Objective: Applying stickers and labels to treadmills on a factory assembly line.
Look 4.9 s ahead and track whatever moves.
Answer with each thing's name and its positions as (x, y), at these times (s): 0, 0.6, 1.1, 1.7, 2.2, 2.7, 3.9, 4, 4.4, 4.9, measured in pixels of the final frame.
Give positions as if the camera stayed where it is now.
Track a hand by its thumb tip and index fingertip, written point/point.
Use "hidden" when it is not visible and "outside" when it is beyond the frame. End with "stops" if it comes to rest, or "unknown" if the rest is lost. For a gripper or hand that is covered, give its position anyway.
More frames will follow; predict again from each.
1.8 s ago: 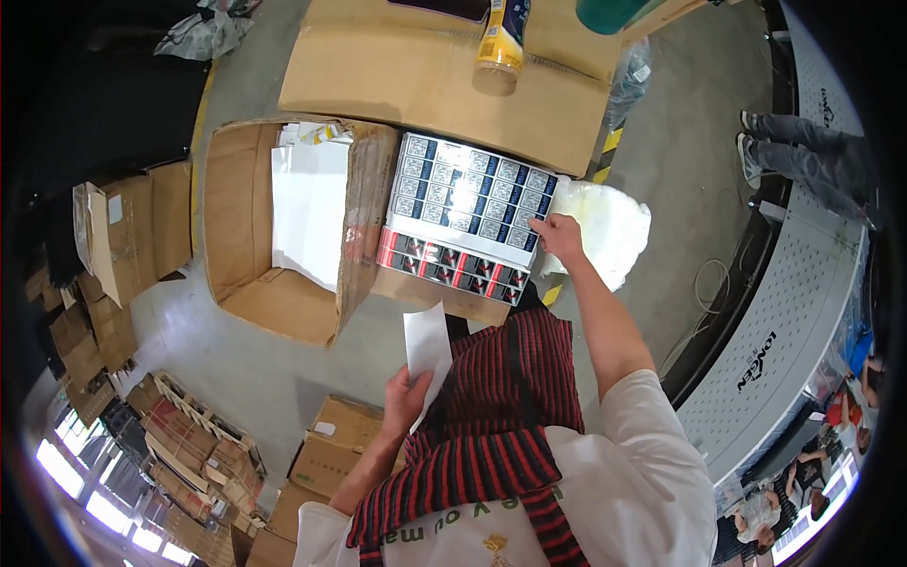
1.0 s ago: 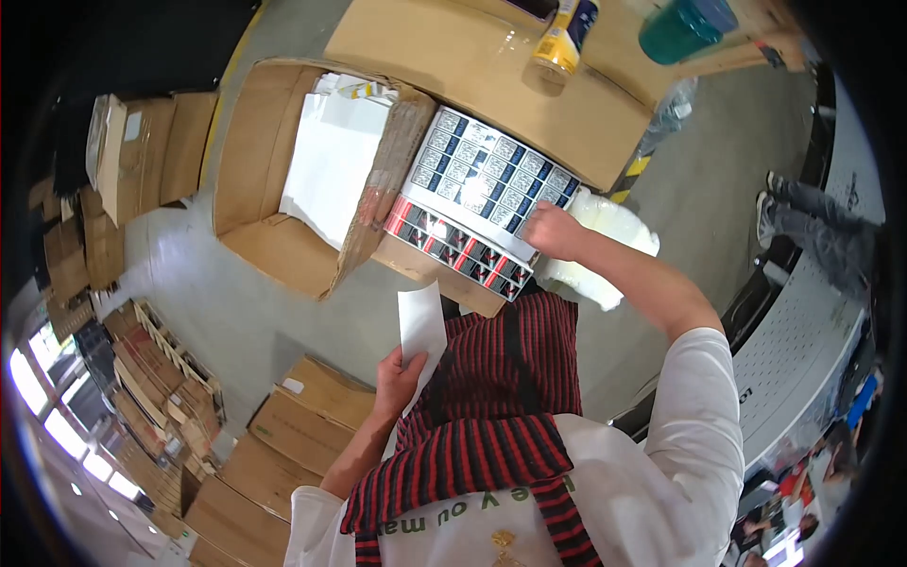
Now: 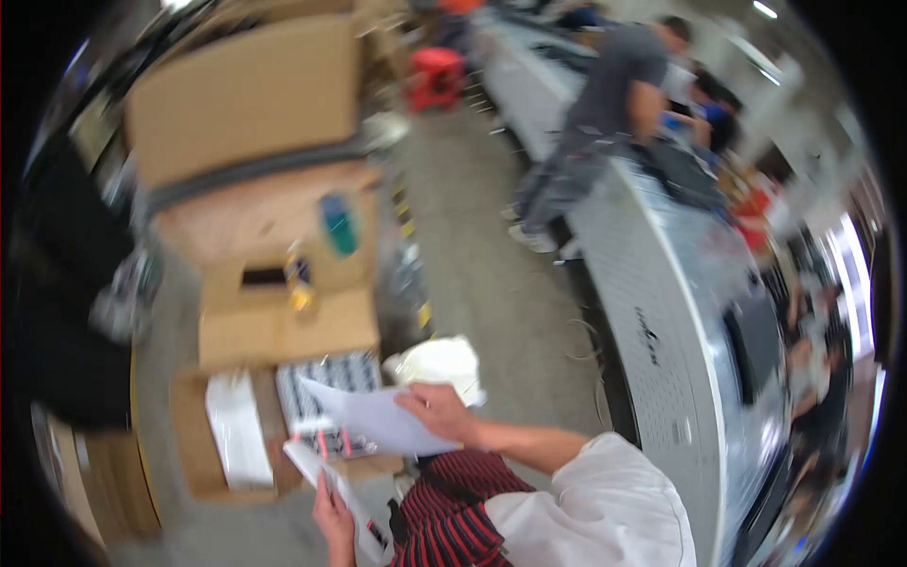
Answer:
sheet of blue and white labels: (371, 415) (627, 407) (717, 424) (750, 370) hidden hidden (776, 347) (770, 352) (754, 306) (772, 320)
white backing paper strip: (335, 489) (591, 436) (728, 389) (752, 360) (724, 345) (700, 332) (776, 325) (774, 324) (811, 332) (768, 306)
left hand: (337, 494)/(319, 474) (619, 397)/(613, 382) (710, 407)/(708, 404) (737, 367)/(738, 367) (705, 341)/(705, 338) (687, 334)/(686, 333) (768, 342)/(773, 346) (765, 340)/(771, 343) (757, 280)/(753, 278) (766, 302)/(764, 305)
right hand: (401, 401)/(397, 396) (608, 486)/(611, 467) (734, 429)/(734, 422) (752, 376)/(754, 371) (850, 353)/(849, 349) unknown

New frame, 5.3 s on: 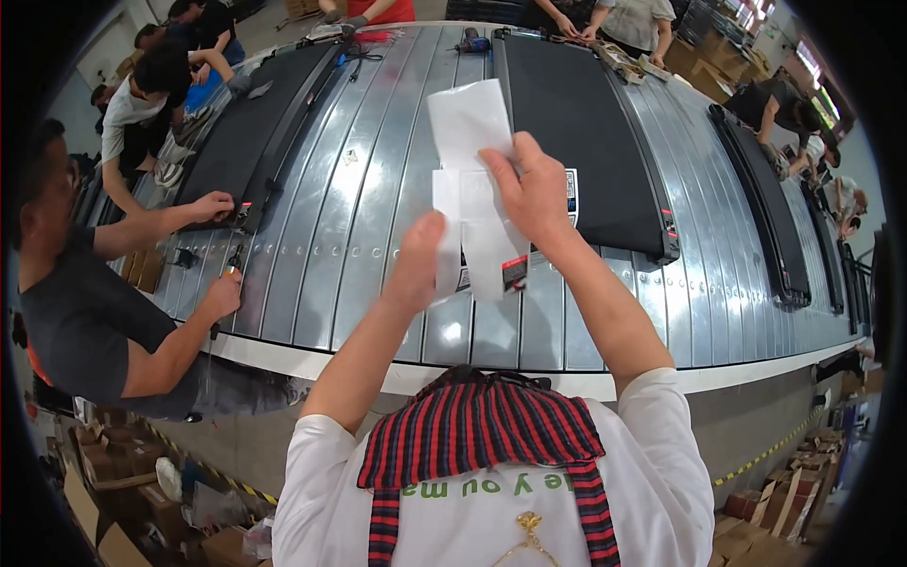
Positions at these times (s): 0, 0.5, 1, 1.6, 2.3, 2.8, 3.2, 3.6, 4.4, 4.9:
sheet of blue and white labels: (567, 198) (471, 211) (445, 271) (425, 315) (489, 336) (517, 303) (510, 274) (530, 289) (590, 345) (578, 341)
white backing paper strip: (478, 191) (409, 204) (393, 185) (392, 200) (409, 210) (422, 242) (449, 206) (610, 247) (588, 276) (564, 320)
red and black warning sticker: (514, 272) (443, 226) (434, 239) (451, 252) (472, 270) (532, 257) (482, 307) (552, 282) (651, 245) (606, 246)
left hand: (455, 218)/(468, 209) (431, 227)/(438, 235) (420, 227)/(430, 232) (419, 236)/(428, 252) (459, 254)/(464, 273) (469, 270)/(469, 275) (474, 271)/(474, 272) (509, 317)/(509, 308) (550, 340)/(543, 331) (542, 360)/(535, 349)
right hand: (485, 155)/(511, 165) (468, 217)/(475, 196) (432, 254)/(441, 238) (428, 260)/(434, 253) (480, 280)/(481, 275) (544, 253)/(541, 252) (508, 316)/(506, 307) (523, 336)/(516, 327) (631, 310)/(655, 253) (613, 308)/(611, 262)

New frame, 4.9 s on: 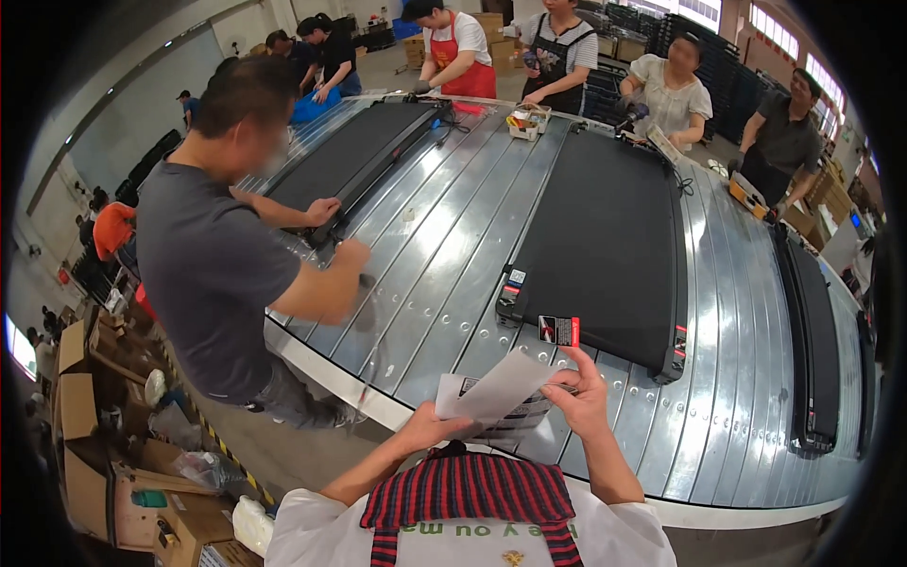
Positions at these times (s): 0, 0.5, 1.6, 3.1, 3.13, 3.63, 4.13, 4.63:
sheet of blue and white labels: (506, 415) (471, 416) (419, 433) (285, 394) (285, 395) (267, 365) (262, 342) (261, 333)
white backing paper strip: (499, 390) (498, 406) (454, 429) (302, 401) (301, 401) (282, 362) (277, 334) (277, 326)
red and black warning sticker: (558, 330) (494, 365) (427, 378) (279, 361) (278, 359) (268, 330) (256, 307) (262, 302)
left hand: (470, 421)/(472, 411) (453, 427)/(459, 419) (410, 432)/(417, 423) (277, 407)/(279, 392) (275, 405)/(277, 390) (256, 374)/(261, 362) (258, 342)/(261, 333) (262, 334)/(267, 328)
right hand: (546, 393)/(561, 348) (507, 421)/(502, 373) (457, 429)/(438, 393) (298, 395)/(284, 369) (295, 393)/(282, 368) (285, 358)/(269, 337) (270, 337)/(259, 312) (273, 331)/(264, 307)

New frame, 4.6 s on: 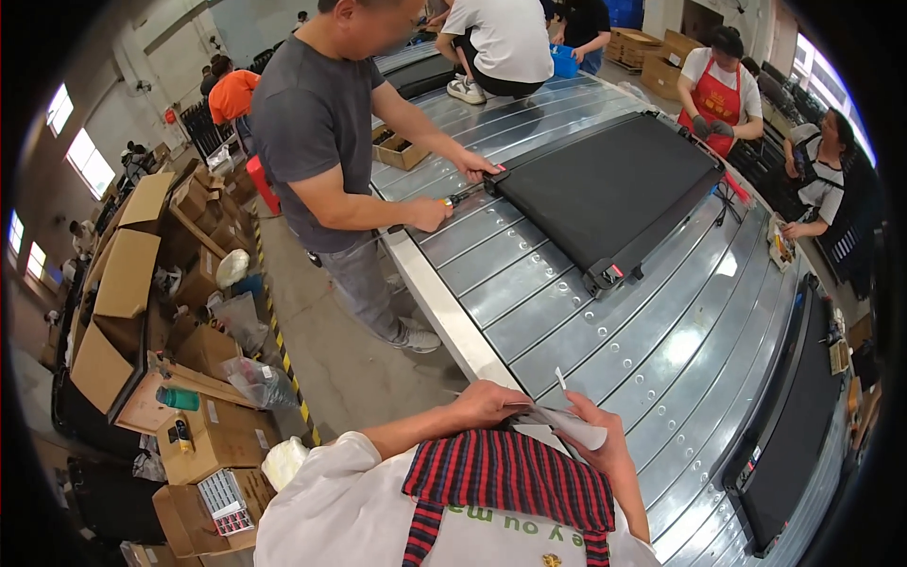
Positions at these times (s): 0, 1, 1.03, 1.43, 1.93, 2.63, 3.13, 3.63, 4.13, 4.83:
sheet of blue and white labels: (533, 417) (531, 390) (529, 388) (532, 377) (525, 367) (531, 370) (541, 312) (559, 290) (538, 300) (488, 265)
white backing paper strip: (571, 427) (552, 413) (550, 412) (545, 402) (544, 392) (558, 369) (560, 297) (557, 270) (535, 285) (497, 283)
red and black warning sticker: (560, 378) (549, 357) (549, 355) (554, 349) (548, 345) hidden hidden hidden hidden hidden
left hand: (524, 410)/(532, 401) (516, 394)/(528, 387) (515, 392)/(527, 385) (516, 380)/(529, 374) (515, 372)/(527, 366) (516, 360)/(527, 334) (448, 219)/(430, 198) (410, 156)/(394, 148) (412, 150)/(399, 141) (467, 284)/(501, 242)
right hand: (565, 433)/(569, 397) (558, 405)/(559, 370) (557, 402)/(558, 368) (549, 394)/(557, 364) (549, 386)/(552, 356) (560, 375)/(568, 344) (579, 318)/(590, 299) (566, 310)/(570, 288) (552, 315)/(556, 291) (512, 289)/(502, 255)

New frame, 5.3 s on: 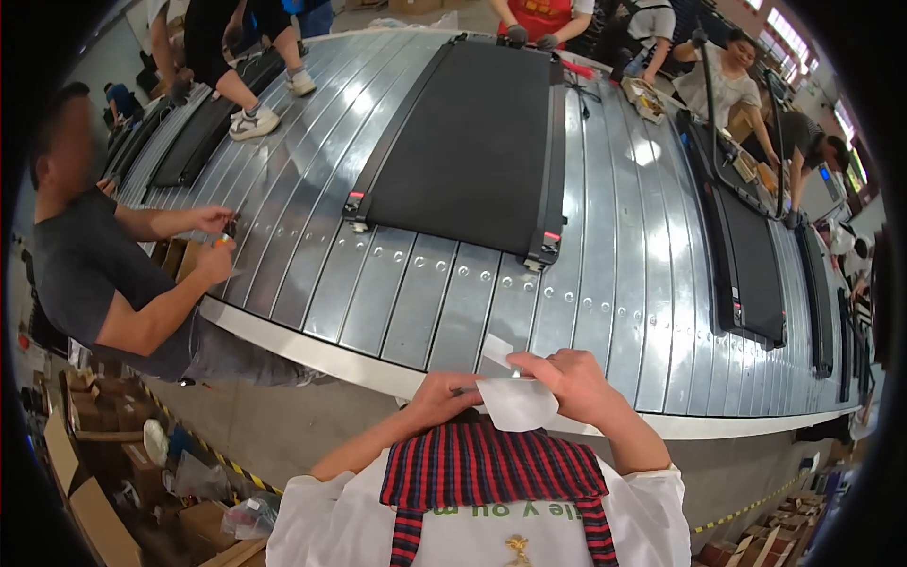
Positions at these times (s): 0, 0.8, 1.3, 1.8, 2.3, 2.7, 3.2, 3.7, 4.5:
sheet of blue and white labels: (489, 386) (505, 354) (544, 356) (532, 342) (497, 324) (485, 339) (509, 349) (481, 349) (521, 260)
white backing paper strip: (519, 404) (548, 368) (580, 345) (540, 322) (511, 297) (509, 315) (526, 334) (517, 335) (571, 273)
red and black warning sticker: (497, 350) (510, 313) (565, 315) (583, 287) (568, 274) (568, 256) (573, 280) (572, 247) (570, 222)
left hand: (482, 400)/(491, 375) (497, 357)/(506, 345) (530, 350)/(536, 341) (496, 337)/(506, 323) (470, 320)/(475, 307) (472, 327)/(476, 321) (490, 340)/(492, 336) (469, 345)/(479, 333) (526, 252)/(530, 250)
right hand: (535, 386)/(518, 359) (549, 362)/(535, 325) (581, 347)/(574, 312) (593, 300)/(595, 301) (576, 287)/(577, 287) (582, 265)/(579, 267) (583, 285)/(580, 285) (586, 251)/(581, 250) (573, 230)/(574, 233)

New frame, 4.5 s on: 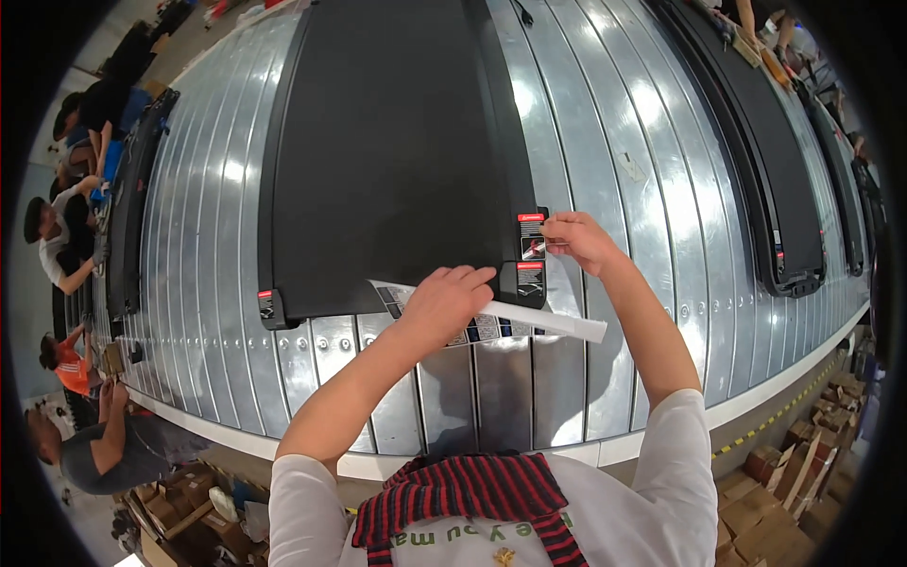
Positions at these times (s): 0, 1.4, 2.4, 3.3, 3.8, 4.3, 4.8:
sheet of blue and white labels: (468, 320) (482, 326) (504, 308) (307, 486) (234, 488) (190, 470) (239, 480)
white backing paper strip: (546, 320) (550, 308) (553, 303) (339, 515) (246, 507) (215, 513) (274, 514)
red and black warning sticker: (531, 234) (530, 233) (565, 220) (545, 205) stops
left hand: (471, 305)/(477, 299) (489, 285)/(492, 284) (528, 286)/(525, 286) (293, 465)/(296, 462) (222, 464)/(223, 462) (187, 447)/(191, 457) (226, 455)/(231, 462)
right hand: (542, 228)/(545, 232) (540, 228)/(541, 232) (556, 220)/(575, 217) (286, 479)/(276, 468) (213, 476)/(209, 463) (185, 482)/(181, 466) (222, 481)/(219, 469)

